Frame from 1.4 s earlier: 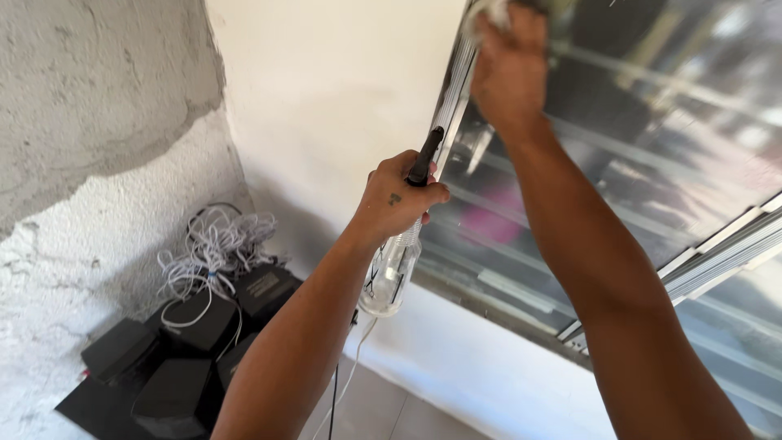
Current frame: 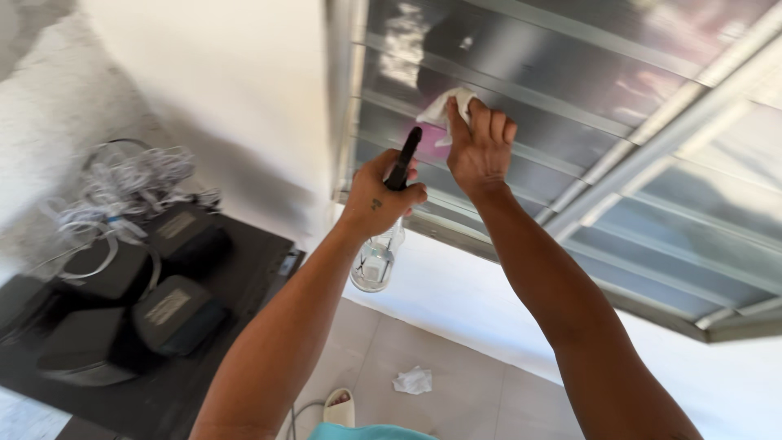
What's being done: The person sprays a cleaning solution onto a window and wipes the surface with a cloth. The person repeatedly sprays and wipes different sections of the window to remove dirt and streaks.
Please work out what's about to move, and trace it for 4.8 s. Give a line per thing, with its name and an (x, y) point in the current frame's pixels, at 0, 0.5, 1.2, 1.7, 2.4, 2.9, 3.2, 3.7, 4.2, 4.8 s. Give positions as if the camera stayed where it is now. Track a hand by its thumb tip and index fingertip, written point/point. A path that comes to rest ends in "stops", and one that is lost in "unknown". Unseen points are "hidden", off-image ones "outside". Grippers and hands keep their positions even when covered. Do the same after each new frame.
clear spray bottle with black nozzle: (382, 226) (471, 231) (370, 191) (426, 209) (474, 212) (412, 180) (418, 184) (548, 218) (666, 239) (635, 257)
white wiping cloth: (447, 108) (655, 114) (406, 18) (478, 75) (666, 35) outside outside (758, 53) outside outside
left hand: (423, 191)/(415, 167) (518, 199)/(512, 171) (412, 151)/(407, 125) (477, 176)/(474, 147) (538, 177)/(534, 144) (468, 136)/(463, 110) (473, 139)/(470, 113) (623, 190)/(615, 163) (776, 207)/(763, 170) (731, 231)/(717, 201)
right hand: (463, 126)/(453, 102) (633, 141)/(647, 113) (370, 79)/(380, 24) (466, 138)/(468, 98) (578, 74)/(655, 22) (390, 26)/outside (402, 58)/outside (732, 91)/(752, 54) (740, 126)/(761, 91) outside

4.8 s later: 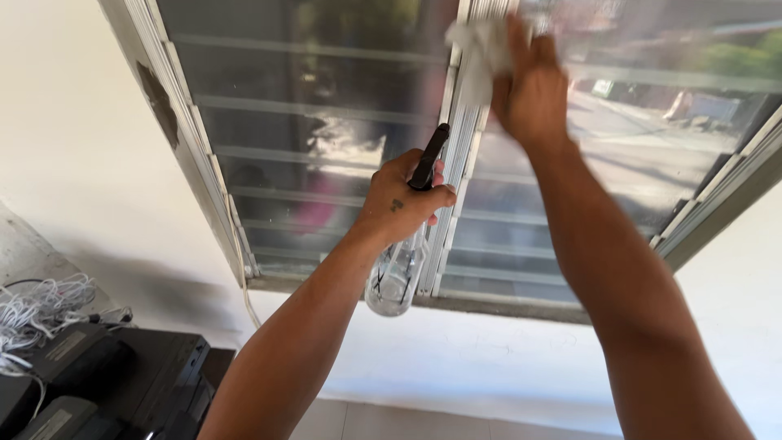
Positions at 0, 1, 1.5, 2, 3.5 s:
clear spray bottle with black nozzle: (403, 238) (380, 294) (364, 305) (354, 313) (398, 337)
white wiping cloth: (481, 55) (426, 223) (416, 256) (407, 283) (388, 311)
left hand: (450, 195)/(442, 177) (413, 267)/(411, 249) (397, 278)/(393, 260) (387, 290)/(384, 268) (418, 346)/(396, 309)
right hand: (506, 85)/(506, 34) (427, 232)/(422, 220) (422, 257)/(417, 247) (423, 288)/(414, 277) (467, 383)/(474, 297)

